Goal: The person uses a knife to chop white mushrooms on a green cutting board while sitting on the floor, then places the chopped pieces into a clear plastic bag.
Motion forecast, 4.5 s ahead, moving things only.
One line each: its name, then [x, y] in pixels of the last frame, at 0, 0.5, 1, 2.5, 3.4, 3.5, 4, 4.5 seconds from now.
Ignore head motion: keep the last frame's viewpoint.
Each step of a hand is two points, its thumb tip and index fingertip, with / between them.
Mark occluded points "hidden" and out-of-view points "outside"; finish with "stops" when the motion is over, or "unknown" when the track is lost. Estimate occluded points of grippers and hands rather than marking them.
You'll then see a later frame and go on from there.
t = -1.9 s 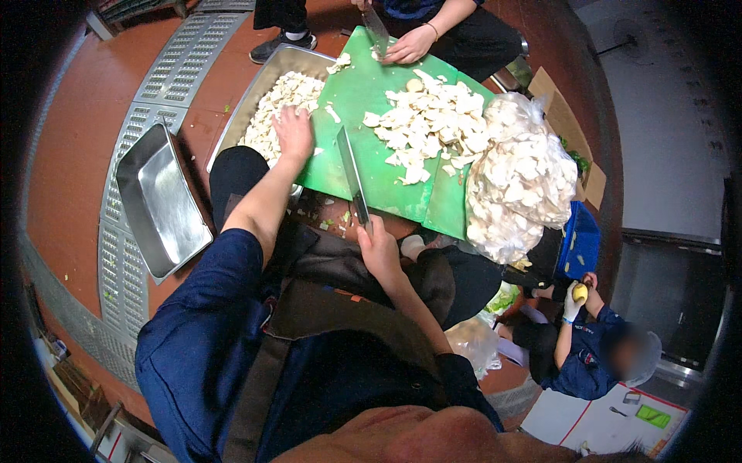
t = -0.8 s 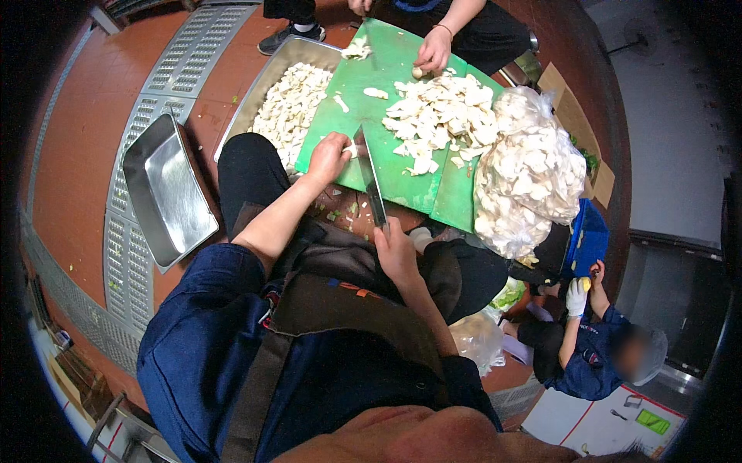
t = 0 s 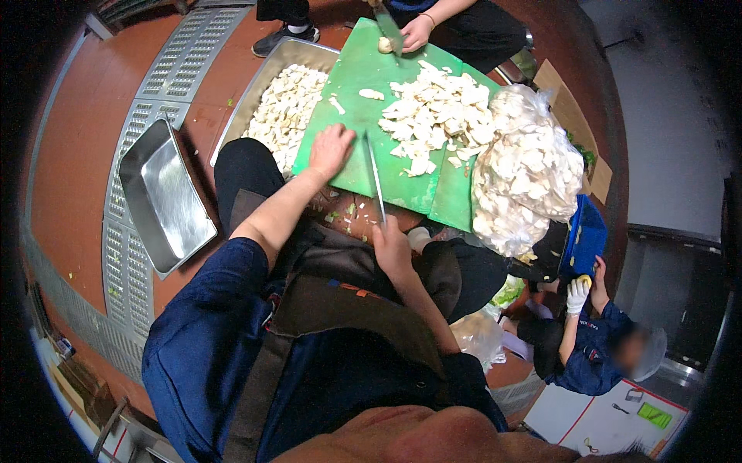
steel cleaver with dark handle: [374, 178] [378, 179] [376, 175] [372, 174] [360, 190] [357, 193] [342, 215] [342, 215]
left hand: [347, 145]/[348, 134] [366, 70]/[361, 83] [409, 276]/[390, 294] [437, 205]/[466, 245] [542, 106]/[535, 88] [540, 96]/[533, 77] [456, 51]/[469, 28] [384, 71]/[378, 65]
right hand: [375, 227]/[383, 219] [380, 227]/[389, 220] [378, 225]/[387, 219] [374, 222]/[382, 216] [385, 198]/[389, 177] [382, 190]/[386, 174] [250, 382]/[222, 304] [226, 355]/[215, 319]

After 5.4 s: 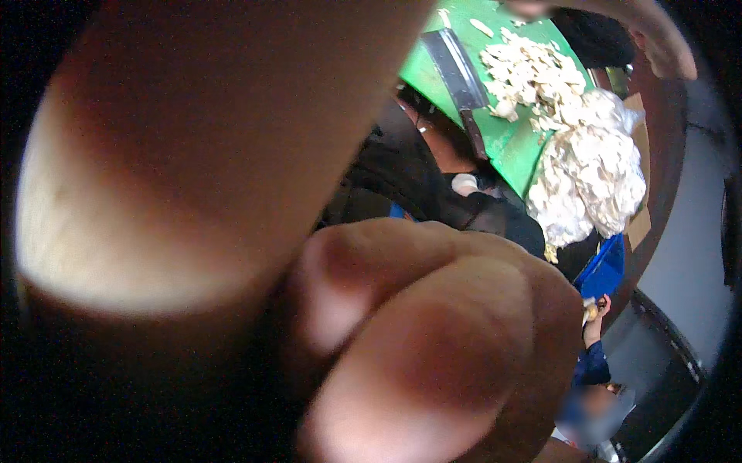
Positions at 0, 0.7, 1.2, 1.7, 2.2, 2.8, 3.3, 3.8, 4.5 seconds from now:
steel cleaver with dark handle: [459, 83] [459, 83] [459, 83] [461, 79] [476, 125] [511, 166] [502, 153] [470, 113] [464, 99]
white mushroom piece: hidden hidden hidden hidden hidden [499, 109] [457, 60] [441, 65] [442, 67]
left hand: [572, 56]/[577, 56] [395, 285]/[413, 276] [537, 45]/[539, 38] [437, 65]/[445, 55] [514, 67]/[533, 71] [485, 94]/[507, 104] [450, 60]/[451, 49] [428, 62]/[426, 55] [434, 70]/[428, 66]
right hand: [269, 426]/[215, 397] [297, 441]/[275, 424] [352, 271]/[321, 240] [461, 138]/[475, 114] [458, 167]/[476, 151] [473, 188]/[483, 185] [469, 177]/[482, 171] [444, 147]/[454, 146] [450, 154]/[455, 153]

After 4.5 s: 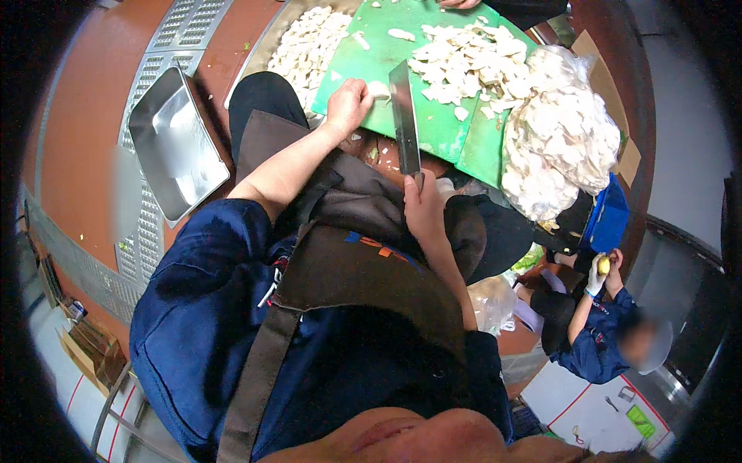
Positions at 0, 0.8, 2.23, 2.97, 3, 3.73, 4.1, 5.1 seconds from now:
steel cleaver with dark handle: [405, 119] [406, 107] [418, 125] [388, 125] [387, 123] [361, 97] [416, 116] [447, 137]
left hand: [370, 96]/[363, 94] [369, 94]/[363, 93] [361, 86]/[365, 79] [365, 92]/[363, 89] [365, 92]/[362, 89] [341, 68]/[339, 52] [370, 45]/[370, 29] [410, 73]/[406, 67]
right hand: [409, 179]/[414, 175] [405, 165]/[413, 160] [414, 181]/[418, 180] [395, 177]/[405, 175] [394, 175]/[404, 174] [364, 146]/[373, 140] [411, 170]/[420, 163] [430, 191]/[436, 183]

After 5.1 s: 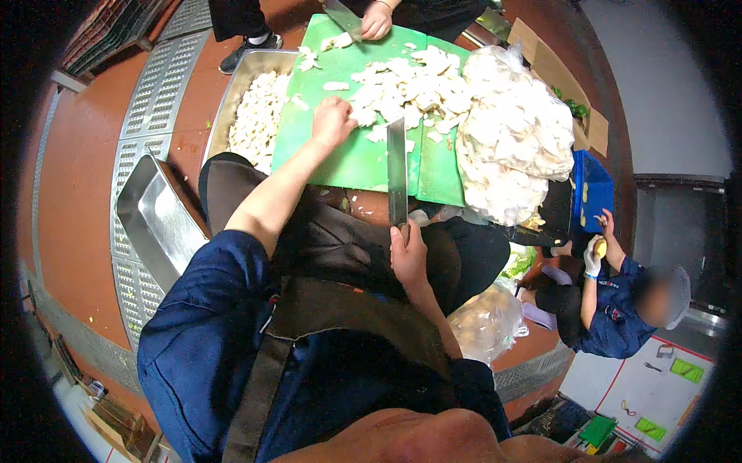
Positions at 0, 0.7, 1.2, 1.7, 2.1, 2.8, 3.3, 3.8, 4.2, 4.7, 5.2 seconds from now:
steel cleaver with dark handle: [398, 174] [356, 175] [352, 170] [347, 164] [342, 169] [358, 169] [359, 167] [354, 163] [343, 171] [321, 161] [360, 158]
white mushroom slice: [359, 116] [320, 145] [318, 144] [313, 147] [311, 148] [330, 139] [330, 139] [330, 139] [290, 149] [291, 147] hidden
left hand: [350, 123]/[346, 118] [320, 148]/[314, 149] [322, 149]/[317, 151] [320, 148]/[314, 150] [322, 149]/[312, 146] [331, 148]/[327, 131] [315, 118]/[331, 120] [279, 123]/[277, 118] [300, 148]/[293, 138] [299, 147]/[295, 144] [336, 141]/[328, 115]
right hand: [393, 230]/[398, 221] [369, 222]/[377, 211] [366, 222]/[375, 213] [362, 218]/[370, 211] [359, 219]/[367, 211] [370, 222]/[379, 210] [368, 220]/[369, 220] [360, 215]/[361, 214] [361, 226]/[366, 217] [341, 206]/[351, 203] [360, 201]/[369, 190]

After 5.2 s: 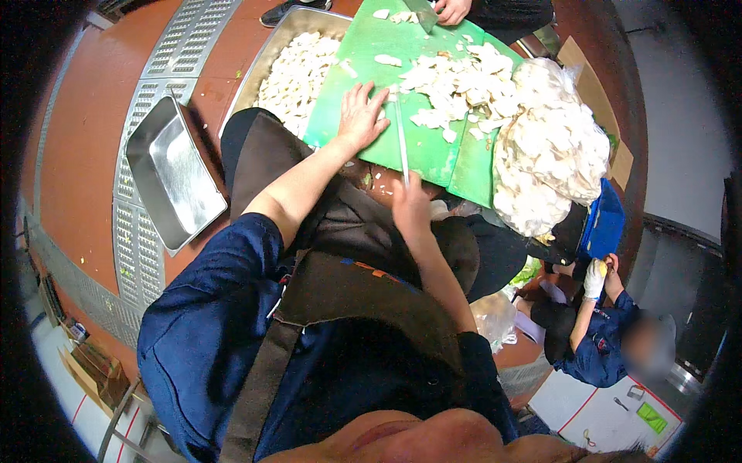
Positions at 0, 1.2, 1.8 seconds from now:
handful of white mushroom slices: hidden [389, 100] [363, 112]
left hand: [378, 115]/[376, 88] [371, 94]/[377, 80] [346, 115]/[345, 107]
right hand: [394, 181]/[404, 172] [404, 182]/[417, 170] [400, 213]/[408, 200]

